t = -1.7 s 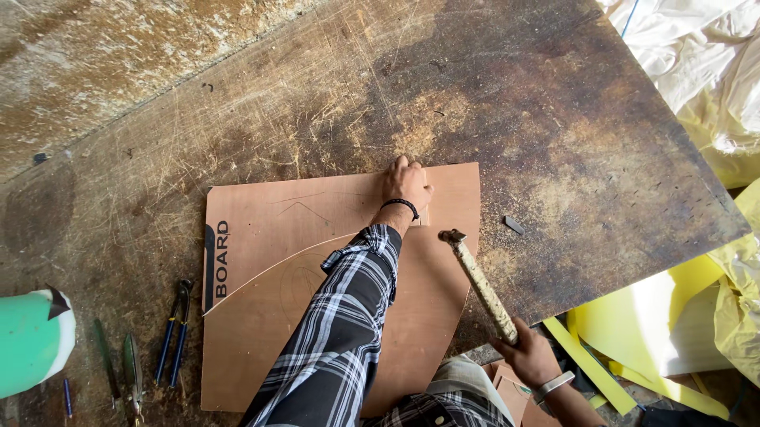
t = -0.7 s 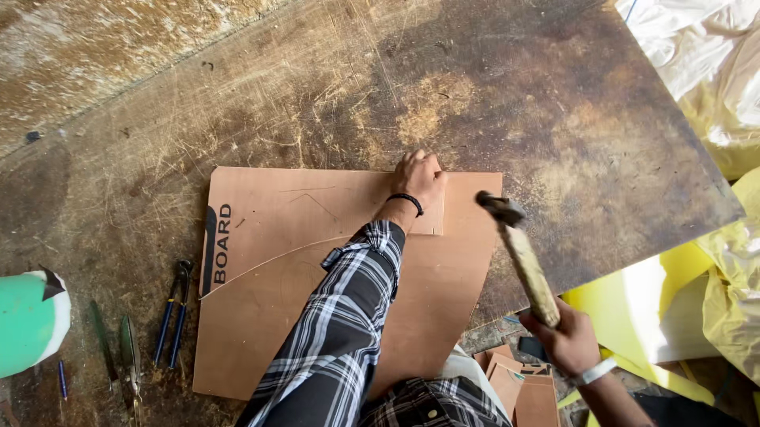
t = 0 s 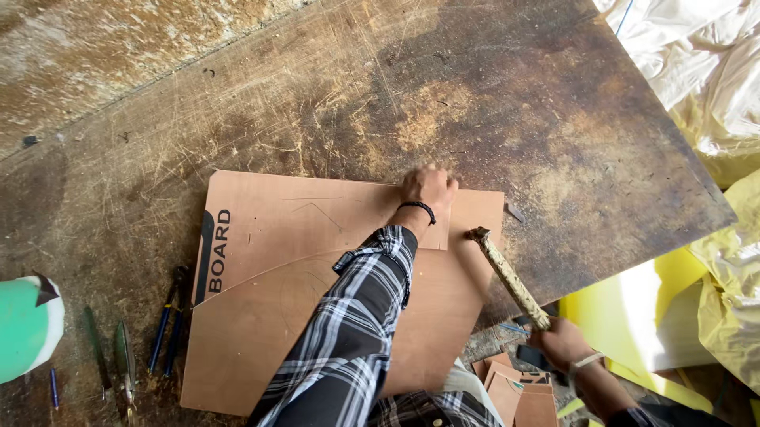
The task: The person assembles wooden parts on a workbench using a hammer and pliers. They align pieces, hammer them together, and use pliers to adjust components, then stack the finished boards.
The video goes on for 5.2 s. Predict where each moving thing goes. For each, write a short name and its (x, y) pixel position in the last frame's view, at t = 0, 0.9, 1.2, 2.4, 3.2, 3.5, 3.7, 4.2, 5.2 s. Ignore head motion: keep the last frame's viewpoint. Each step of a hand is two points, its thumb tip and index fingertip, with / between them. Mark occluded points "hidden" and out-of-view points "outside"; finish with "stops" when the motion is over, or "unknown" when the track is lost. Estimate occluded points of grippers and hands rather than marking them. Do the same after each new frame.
hammer with worn wooden handle: (525, 300) (525, 297) (512, 309) (575, 317) (518, 308) (486, 313) (446, 336) (394, 387) outside
narrow curved plywood piece marked BOARD: (303, 219) (313, 220) (312, 218) (305, 223) (317, 231) (275, 247) (187, 298) outside (279, 302)
left hand: (455, 180)/(443, 181) (458, 199)/(444, 188) (454, 198)/(444, 194) (465, 186)/(454, 195) (477, 226)/(473, 227) (445, 246)/(442, 250) (289, 288)/(285, 300) outside outside/(238, 416)
right hand: (541, 344)/(547, 354) (518, 337)/(523, 339) (507, 347)/(509, 347) (557, 336)/(537, 337) (521, 310)/(527, 344) (491, 314)/(495, 352) (445, 329)/(456, 360) (400, 387)/(407, 384) outside

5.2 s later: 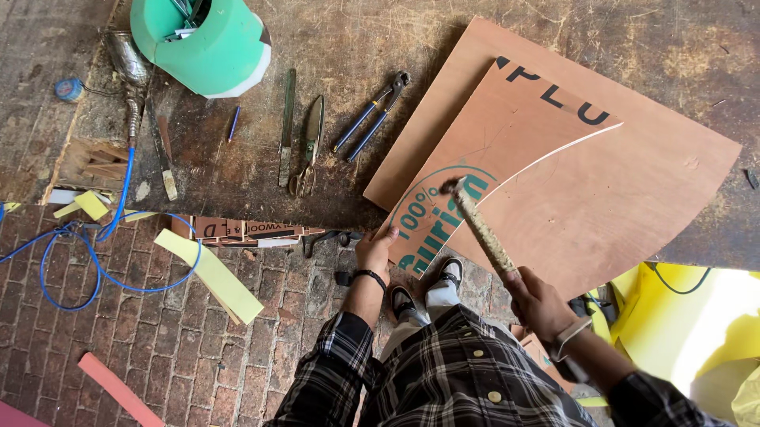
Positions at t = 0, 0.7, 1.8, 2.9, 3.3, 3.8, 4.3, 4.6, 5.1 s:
hammer with worn wooden handle: (501, 263) (506, 261) (574, 179) (591, 218) stops
blue-handled pincer pliers: (374, 113) (374, 113) (374, 113) (374, 113) (374, 113) (419, 157) (602, 108) (611, 84) (604, 89)
narrow curved plywood piece marked BOARD: (493, 148) (497, 147) (480, 162) (510, 153) (516, 139) (513, 136) (510, 153) stops
left hand: (396, 229)/(392, 226) (398, 227)/(394, 229) (385, 233)/(378, 234) (423, 232)/(434, 227) (375, 160)/(368, 141) (423, 151)/(423, 168) (524, 205)/(515, 169) (497, 225)/(507, 182) (495, 219)/(503, 187)
right hand: (509, 275)/(511, 295) (515, 269)/(519, 295) (574, 171)/(562, 194) (539, 209)/(552, 195) (464, 202)/(464, 195) (412, 201)/(437, 149) (619, 91)/(639, 76) (625, 68)/(651, 29) (603, 79)/(621, 38)

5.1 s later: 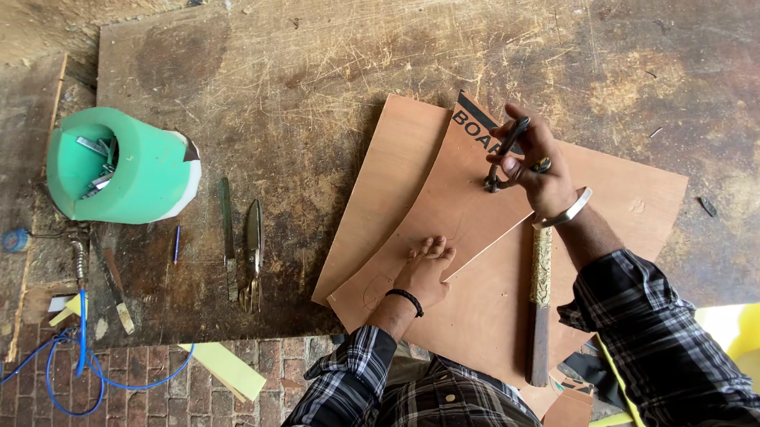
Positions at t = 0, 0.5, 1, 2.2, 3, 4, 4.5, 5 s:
blue-handled pincer pliers: (511, 160) (564, 156) (512, 168) (407, 264) (368, 288) (427, 216) (296, 220) (313, 220)
narrow curved plywood piece marked BOARD: (445, 219) (445, 219) (445, 219) (436, 226) (454, 207) (448, 222) (437, 228) (514, 266)
left hand: (446, 286)/(450, 248) (442, 283)/(451, 248) (439, 284)/(449, 248) (351, 305)/(371, 287) (371, 314)/(368, 309) (367, 318)/(368, 318) (354, 320)/(365, 328) (382, 354)/(394, 340)
right hand: (499, 160)/(512, 108) (625, 96)/(618, 103) (505, 159)/(537, 97) (470, 212)/(428, 192) (352, 302)/(370, 243) (469, 163)/(459, 178) (308, 189)/(318, 200) (491, 304)/(501, 292)

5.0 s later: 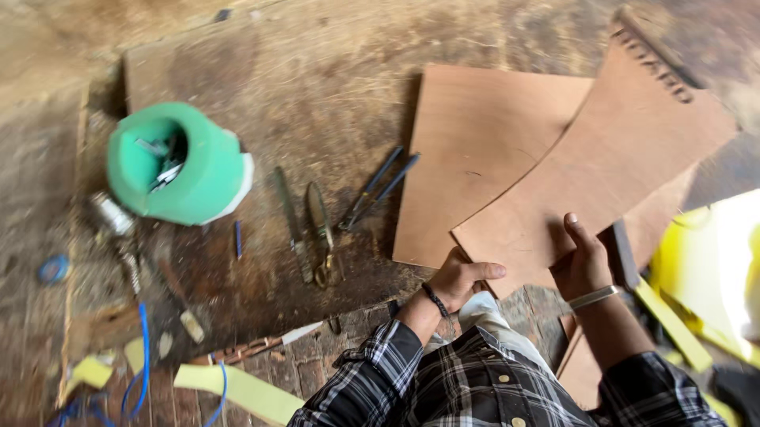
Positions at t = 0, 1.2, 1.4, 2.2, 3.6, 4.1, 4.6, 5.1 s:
hammer with worn wooden handle: (617, 231) (617, 231) (622, 209) (647, 168) (686, 169) (666, 176) (722, 204) outside
large plywood panel with one curved edge: (528, 160) (528, 160) (528, 160) (560, 156) (613, 1) (617, 11) (626, 117) (549, 159)
left hand: (498, 272)/(501, 263) (540, 281)/(538, 275) (523, 253)/(516, 238) (534, 269)/(522, 222) outside outside (556, 149)/(571, 134) (483, 265)/(500, 231)
right hand: (575, 218)/(573, 214) (617, 291)/(627, 289) (598, 270)/(619, 278) (649, 237)/(666, 249) (637, 230)/(640, 241) (621, 237)/(630, 237) (668, 260)/(659, 258) (697, 257)/(693, 250)

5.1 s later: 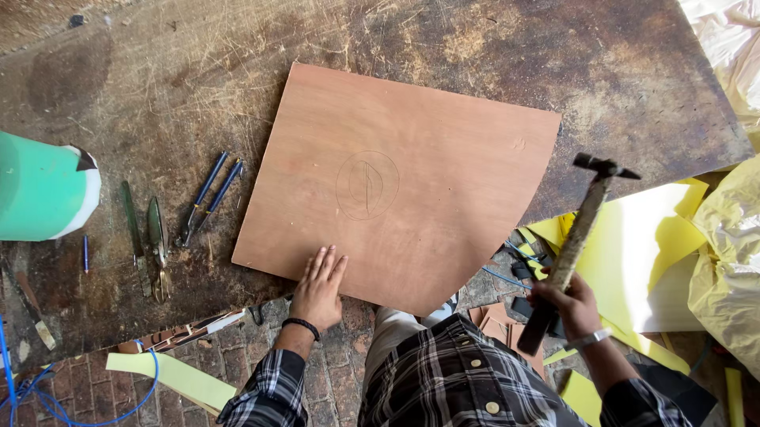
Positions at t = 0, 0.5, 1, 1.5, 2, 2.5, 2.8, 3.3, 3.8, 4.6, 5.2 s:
hammer with worn wooden handle: (572, 249) (507, 264) (522, 228) (515, 247) (475, 244) (363, 225) (276, 179) (272, 189) (252, 173) (535, 266) (463, 249)
large plywood panel with one curved edge: (392, 184) (392, 184) (380, 191) (380, 191) (386, 192) (361, 189) (361, 194) (359, 194) (362, 191) (271, 91) (332, 203)
left hand: (329, 290)/(346, 255) (393, 284)/(395, 285) (395, 295)/(393, 292) (398, 294)/(389, 287) (392, 298)/(392, 294) (270, 266)/(296, 251) (294, 269)/(300, 255) (300, 264)/(308, 253) (305, 264)/(313, 256) (276, 2)/outside (406, 294)/(403, 262)
right hand: (540, 287)/(542, 277) (502, 268)/(510, 276) (521, 219)/(518, 235) (511, 230)/(516, 252) (487, 227)/(495, 246) (400, 211)/(407, 228) (319, 167)/(339, 178) (325, 179)/(343, 196) (315, 155)/(338, 164) (504, 245)/(509, 243) (467, 260)/(480, 239)

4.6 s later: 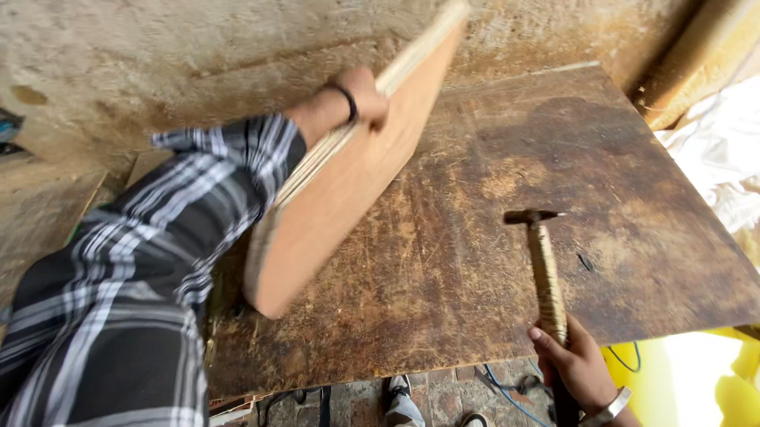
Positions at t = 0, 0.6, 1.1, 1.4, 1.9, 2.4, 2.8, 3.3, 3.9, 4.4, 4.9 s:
hammer with worn wooden handle: (552, 314) (503, 331) (451, 328) (456, 321) (428, 325) stops
blue-handled pincer pliers: (262, 258) (262, 258) (262, 258) (262, 258) (233, 221) (338, 256) (315, 245) (298, 253) (344, 239) (317, 246) (392, 254)
large plywood panel with one curved edge: (350, 178) (375, 273) (375, 263) stops
left hand: (377, 125)/(365, 106) (433, 369)/(432, 337) (263, 291)/(251, 284) (236, 259)/(232, 240) (231, 244)/(224, 242) (317, 309)/(317, 297) (330, 325)/(311, 283) (330, 326)/(311, 282) (323, 325)/(308, 280) (324, 324)/(311, 279) (320, 327)/(303, 283)
right hand: (529, 328)/(534, 329) (494, 344)/(507, 326) (425, 327)/(417, 305) (406, 316)/(399, 292) (361, 309)/(357, 285) (337, 232)/(338, 231) (303, 236)/(325, 206) (286, 260)/(297, 217) (348, 212)/(345, 214) (311, 241)/(306, 222) (416, 228)/(414, 228)

